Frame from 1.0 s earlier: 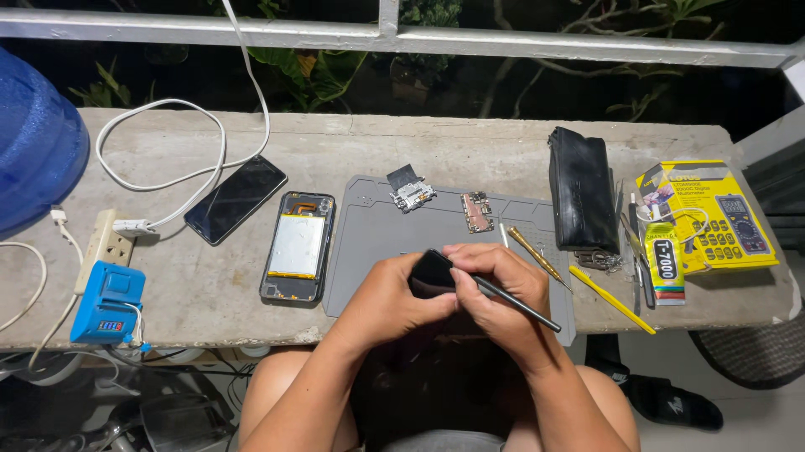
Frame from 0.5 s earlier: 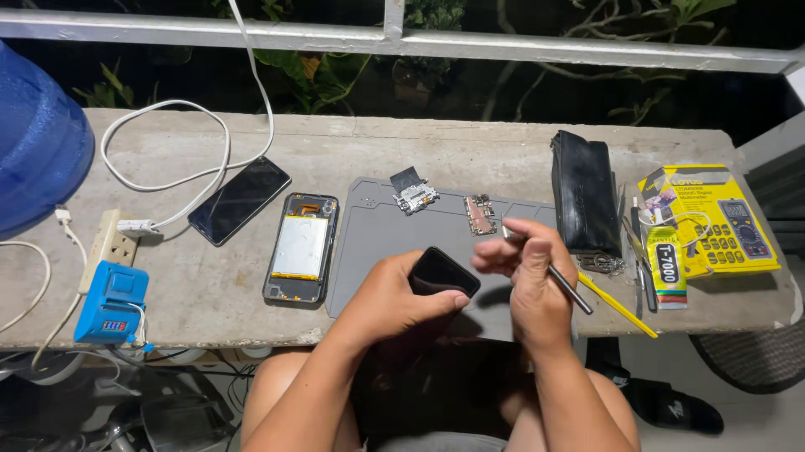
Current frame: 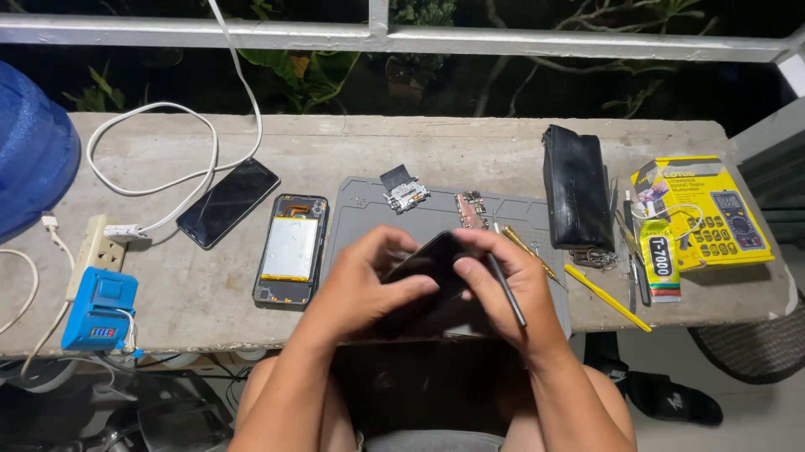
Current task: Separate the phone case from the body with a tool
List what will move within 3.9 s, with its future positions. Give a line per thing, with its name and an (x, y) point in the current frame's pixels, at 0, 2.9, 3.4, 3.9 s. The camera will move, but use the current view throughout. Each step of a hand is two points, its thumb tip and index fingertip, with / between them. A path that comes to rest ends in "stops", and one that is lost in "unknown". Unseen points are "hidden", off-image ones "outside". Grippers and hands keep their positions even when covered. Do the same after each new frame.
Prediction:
black smartphone with glossy screen: (421, 279) hidden (380, 250) (374, 246)
dark metal pry tool: (504, 286) (491, 297) (471, 317) (486, 315)
right hand: (595, 252)/(588, 264) (567, 272)/(560, 284) (553, 277)/(548, 289) (566, 277)/(560, 289)

